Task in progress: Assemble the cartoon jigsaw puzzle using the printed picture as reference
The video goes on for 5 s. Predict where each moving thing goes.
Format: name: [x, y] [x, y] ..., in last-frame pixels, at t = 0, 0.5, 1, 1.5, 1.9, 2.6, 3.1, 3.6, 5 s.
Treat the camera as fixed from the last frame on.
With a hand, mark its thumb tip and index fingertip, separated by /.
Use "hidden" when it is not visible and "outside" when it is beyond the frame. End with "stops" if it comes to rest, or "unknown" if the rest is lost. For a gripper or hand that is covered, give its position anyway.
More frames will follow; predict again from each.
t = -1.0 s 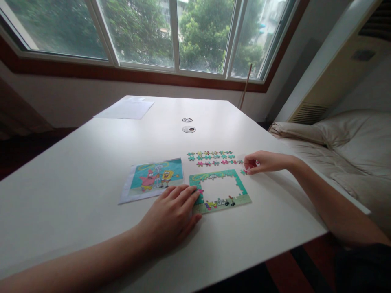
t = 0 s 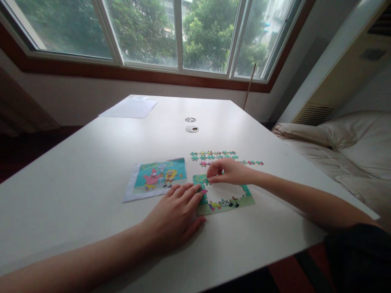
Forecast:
pink puzzle piece: [203, 164] [203, 164] [203, 164] [203, 164] [203, 164] [204, 164] [212, 184] [210, 196] [211, 198]
left hand: [203, 216]/[206, 195] [204, 218]/[206, 195] [205, 221]/[207, 196] [204, 221]/[207, 196] [205, 220]/[207, 195] [203, 219]/[207, 195] [203, 217]/[208, 210] [203, 218]/[207, 213] [203, 219]/[214, 212]
right hand: [209, 183]/[210, 180] [212, 179]/[211, 178] [217, 187]/[211, 187] [228, 193]/[220, 190] [229, 194]/[220, 191] [205, 165]/[203, 164] [213, 186]/[214, 185] [211, 197]/[212, 197] [213, 165]/[211, 163]

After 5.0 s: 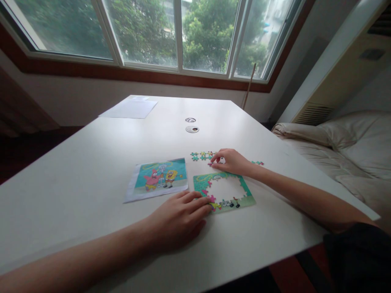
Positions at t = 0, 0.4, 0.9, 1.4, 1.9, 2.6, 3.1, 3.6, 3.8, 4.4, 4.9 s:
pink patterned puzzle piece: [211, 164] [213, 167] [210, 188] [214, 189] [217, 191] [237, 172] [252, 173] stops
pink puzzle piece: [229, 163] [229, 163] [229, 163] [229, 163] [229, 163] [229, 163] [229, 163] [229, 162] [229, 162] [217, 194] [217, 195]
left hand: [203, 219]/[215, 212] [202, 217]/[210, 204] [203, 218]/[210, 203] [202, 219]/[210, 203] [203, 218]/[210, 205] [203, 218]/[210, 202] [202, 217]/[210, 203] [203, 217]/[210, 203] [202, 215]/[210, 203] [211, 233]/[221, 218] [211, 233]/[221, 219]
right hand: [213, 165]/[211, 163] [214, 169]/[216, 167] [213, 191]/[212, 189] [216, 190]/[215, 189] [218, 195]/[217, 188] [239, 176]/[238, 173] [247, 170]/[245, 170] [229, 164]/[226, 164] [230, 164]/[228, 163] [217, 197]/[216, 193] [216, 198]/[217, 195]

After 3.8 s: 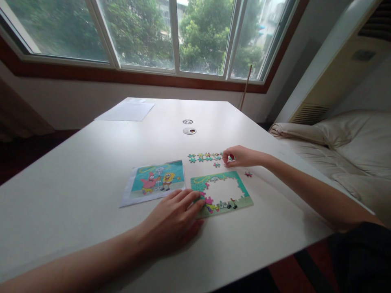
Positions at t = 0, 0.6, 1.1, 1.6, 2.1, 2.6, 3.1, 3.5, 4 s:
pink puzzle piece: [227, 164] [214, 196] [214, 197] [214, 199] [214, 198] [214, 198] [214, 198] hidden hidden
pink and teal puzzle piece: [249, 163] [249, 163] [249, 163] [249, 163] [249, 163] [250, 164] [221, 184] [204, 191] [205, 193]
left hand: [200, 218]/[208, 205] [209, 236]/[219, 221] [208, 236]/[219, 221] [208, 237]/[220, 215] [209, 238]/[222, 216] [208, 235]/[218, 217] [204, 230]/[213, 213] stops
right hand: [227, 165]/[225, 164] [215, 199]/[214, 195] [213, 201]/[215, 197] [214, 200]/[220, 200] [250, 161]/[248, 161] [253, 167]/[252, 164] [224, 185]/[221, 183] [207, 192]/[203, 191] [206, 191]/[204, 191]

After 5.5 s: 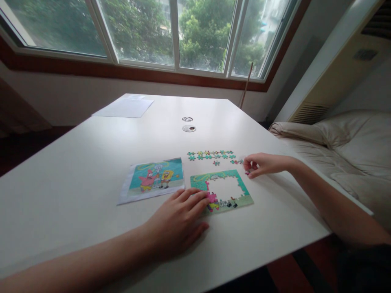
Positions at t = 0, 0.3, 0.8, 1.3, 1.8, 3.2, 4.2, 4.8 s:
pink patterned puzzle piece: [248, 173] [240, 170] [211, 188] [211, 190] [212, 191] [212, 191] hidden hidden
teal and pink puzzle piece: [258, 162] [258, 162] [258, 162] [258, 162] hidden [256, 163] [213, 180] [209, 183]
left hand: [205, 224]/[216, 201] [204, 224]/[216, 201] [205, 225]/[215, 203] [205, 225]/[215, 204] [204, 226]/[216, 203] [203, 221]/[214, 204] [215, 219]/[220, 205] [216, 219]/[220, 205]
right hand: [249, 178]/[249, 173] [241, 173]/[243, 170] [213, 189]/[213, 188] [211, 190]/[212, 189] [238, 161]/[236, 162] [256, 162]/[259, 163] [215, 180]/[212, 176] [209, 184]/[210, 179]

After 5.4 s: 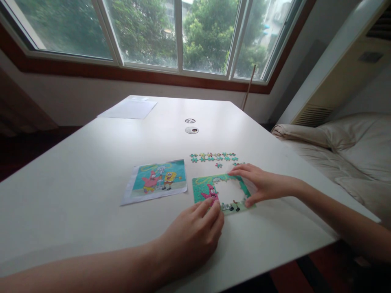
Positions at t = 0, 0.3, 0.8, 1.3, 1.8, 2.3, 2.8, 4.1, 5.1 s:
teal patterned puzzle piece: [219, 165] [219, 165] [219, 165] [219, 165] [221, 171] [220, 197] [222, 196] [222, 199] hidden
teal and pink puzzle piece: [236, 164] [236, 164] [236, 164] [236, 164] [236, 164] [236, 164] [236, 164] [240, 165] [217, 190]
left hand: [218, 228]/[223, 214] [217, 230]/[221, 217] [218, 231]/[223, 217] [220, 240]/[229, 224] [221, 241]/[228, 225] [221, 239]/[228, 226] [221, 240]/[228, 225] [220, 233]/[226, 214] [220, 232]/[225, 214]
right hand: [246, 205]/[229, 176] [246, 206]/[230, 176] [250, 207]/[233, 177] [225, 167]/[221, 165] [223, 174]/[224, 173] [221, 200]/[221, 199] [226, 192]/[225, 193] [240, 168]/[241, 164] [216, 194]/[216, 187]

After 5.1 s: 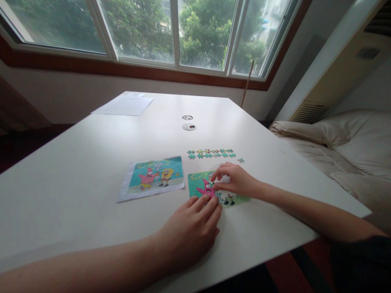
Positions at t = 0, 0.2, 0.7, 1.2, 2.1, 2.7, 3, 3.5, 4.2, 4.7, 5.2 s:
teal puzzle piece: [241, 160] [241, 160] [241, 160] [241, 160] [240, 161] [228, 165] [213, 177] stops
left hand: [217, 226]/[222, 209] [217, 227]/[222, 209] [217, 228]/[223, 209] [217, 228]/[222, 209] [216, 227]/[223, 209] [218, 228]/[223, 205] [218, 224]/[221, 199] [218, 223]/[221, 199] [211, 205]/[213, 188] [213, 207]/[215, 191] [212, 207]/[215, 194]
right hand: [213, 189]/[212, 183] [217, 179]/[216, 176] [244, 157]/[241, 156] [244, 160]/[241, 159] [245, 162]/[241, 160] [229, 167]/[231, 165] [213, 178]/[215, 177] [213, 180]/[215, 178] [216, 181]/[215, 180] [217, 182]/[215, 182] [220, 185]/[214, 182]

